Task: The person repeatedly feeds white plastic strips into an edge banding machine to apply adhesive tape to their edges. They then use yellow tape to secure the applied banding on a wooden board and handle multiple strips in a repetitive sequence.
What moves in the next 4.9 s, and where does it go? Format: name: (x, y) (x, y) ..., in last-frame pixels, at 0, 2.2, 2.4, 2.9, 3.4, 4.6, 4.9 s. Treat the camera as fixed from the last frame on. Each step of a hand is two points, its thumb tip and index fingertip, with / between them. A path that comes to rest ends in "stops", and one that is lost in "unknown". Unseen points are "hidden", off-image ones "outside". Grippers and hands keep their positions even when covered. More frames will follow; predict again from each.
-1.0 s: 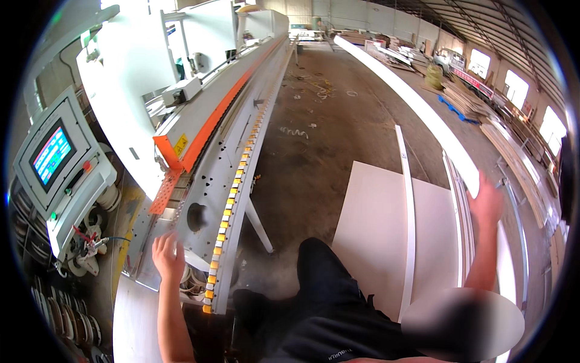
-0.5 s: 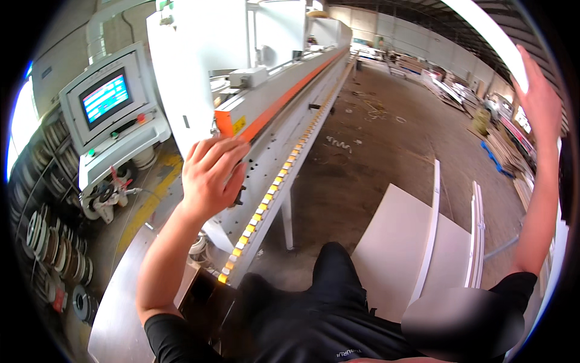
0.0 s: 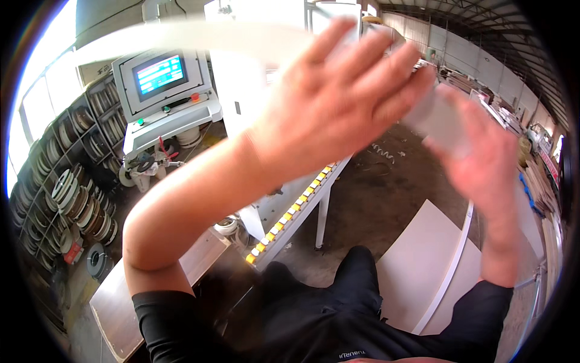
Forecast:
long white strip: (304, 47) (168, 226) (171, 219) (173, 220) (178, 216) (172, 222) (169, 227)
left hand: (375, 104)/(417, 73) (203, 211)/(201, 207) (221, 192)/(216, 190) (223, 188)/(217, 189) (223, 188)/(216, 189) (178, 233)/(175, 229) (172, 236)/(170, 236)
right hand: (437, 143)/(444, 89) (346, 267)/(350, 255) (349, 266)/(352, 257) (349, 265)/(352, 256) stops

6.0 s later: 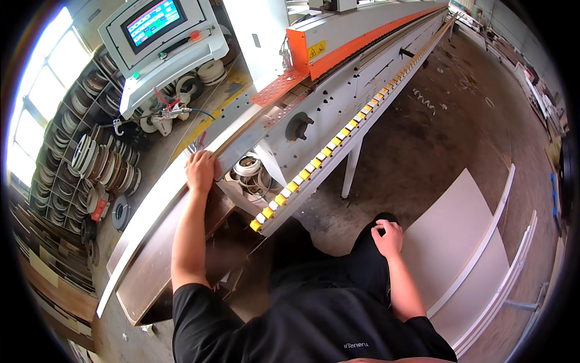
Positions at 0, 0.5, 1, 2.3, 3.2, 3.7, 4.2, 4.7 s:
long white strip: (192, 163) (188, 175) (194, 168) (193, 170) (213, 151) (224, 141) (238, 126) (240, 128)
left hand: (213, 158)/(212, 154) (173, 199)/(170, 198) (201, 166)/(199, 169) (176, 196)/(172, 194) (166, 209)/(164, 204) (188, 182)/(186, 178) (217, 153)/(214, 150) (361, 168)/(371, 162)
right hand: (375, 229)/(378, 223) (375, 228)/(379, 222) (375, 227)/(378, 222) (378, 226)/(382, 220) (378, 227)/(382, 220) (376, 226)/(379, 219) (374, 226)/(378, 220) (371, 201)/(383, 172)

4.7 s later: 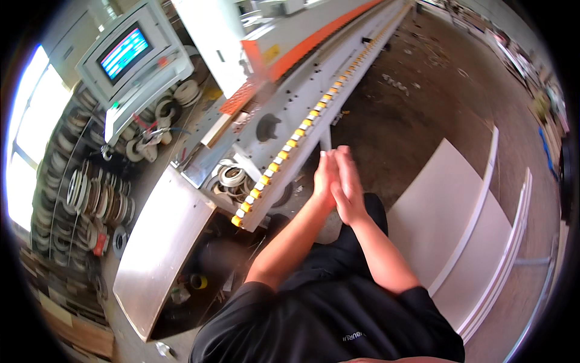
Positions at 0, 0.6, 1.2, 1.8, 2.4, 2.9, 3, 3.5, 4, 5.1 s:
long white strip: (474, 222) (474, 222) (439, 282) (502, 233) (499, 63) (273, 209) (265, 220) (247, 215) (185, 196) (171, 174)
left hand: (333, 150)/(345, 145) (326, 217)/(323, 210) (319, 236)/(318, 233) (342, 225)/(333, 224) unknown
right hand: (346, 178)/(355, 151) (400, 243)/(414, 238) (422, 290)/(429, 296) (493, 243)/(509, 241) unknown

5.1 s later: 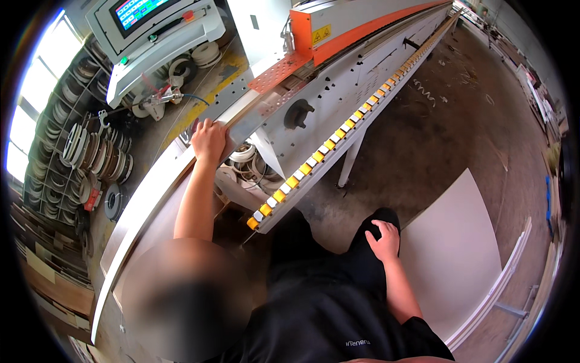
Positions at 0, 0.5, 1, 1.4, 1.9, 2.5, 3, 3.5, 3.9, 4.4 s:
long white strip: (169, 169) (166, 169) (172, 159) (168, 164) (180, 164) (171, 171) (166, 178) (172, 169) stops
left hand: (224, 128)/(218, 129) (223, 127)/(217, 127) (224, 125)/(215, 126) (226, 126)/(217, 127) (253, 101)/(244, 100) (188, 170)/(184, 166) (178, 173)/(177, 174) (210, 141)/(209, 142) (210, 142)/(211, 137) (150, 212)/(148, 209)
right hand: (368, 232)/(374, 222) (365, 228)/(371, 218) (366, 227)/(371, 220) (364, 224)/(368, 224) (366, 222)/(370, 222) stops

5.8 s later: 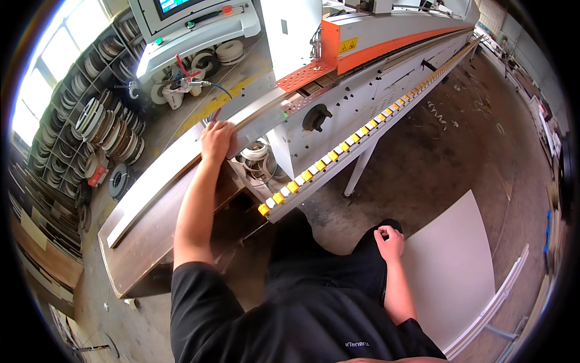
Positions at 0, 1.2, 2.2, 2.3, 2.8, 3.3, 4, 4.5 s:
long white strip: (207, 142) (231, 126) (249, 114) (253, 111) (274, 99) hidden hidden hidden
left hand: (229, 132)/(229, 127) (216, 140)/(214, 138) (215, 141)/(214, 139) (222, 137)/(222, 135) (256, 115)/(255, 112) (289, 138)/(294, 126) (288, 212)/(282, 207) (284, 200)/(283, 196)
right hand: (376, 232)/(380, 232) (374, 231)/(377, 230) (370, 231)/(374, 230) (371, 230)/(375, 229) (369, 232)/(373, 232) (377, 254)/(384, 252) (306, 314)/(315, 331) (306, 312)/(315, 322)

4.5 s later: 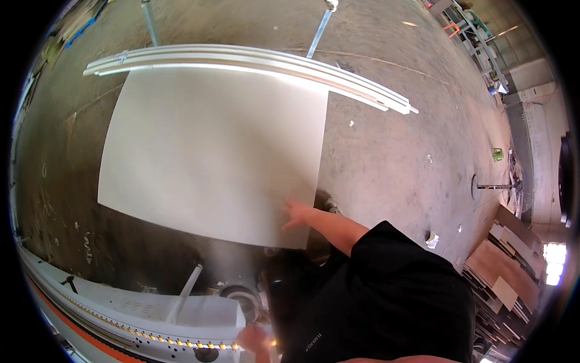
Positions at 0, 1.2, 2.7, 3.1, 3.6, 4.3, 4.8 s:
pair of long white strips: (254, 69) (254, 84) (311, 196) (356, 281) (346, 334) (329, 336) (324, 353)
left hand: (255, 327)/(254, 329) (358, 253)/(357, 254) (424, 263)/(419, 265) (397, 282)/(388, 296) (406, 308)/(398, 318) (386, 312)/(385, 323) (377, 331)/(373, 338)
right hand: (286, 229)/(285, 207) (363, 107)/(361, 109) (270, 188)/(272, 187) (342, 290)/(341, 287) (332, 342)/(330, 335) (293, 334)/(292, 343) (300, 358)/(295, 359)

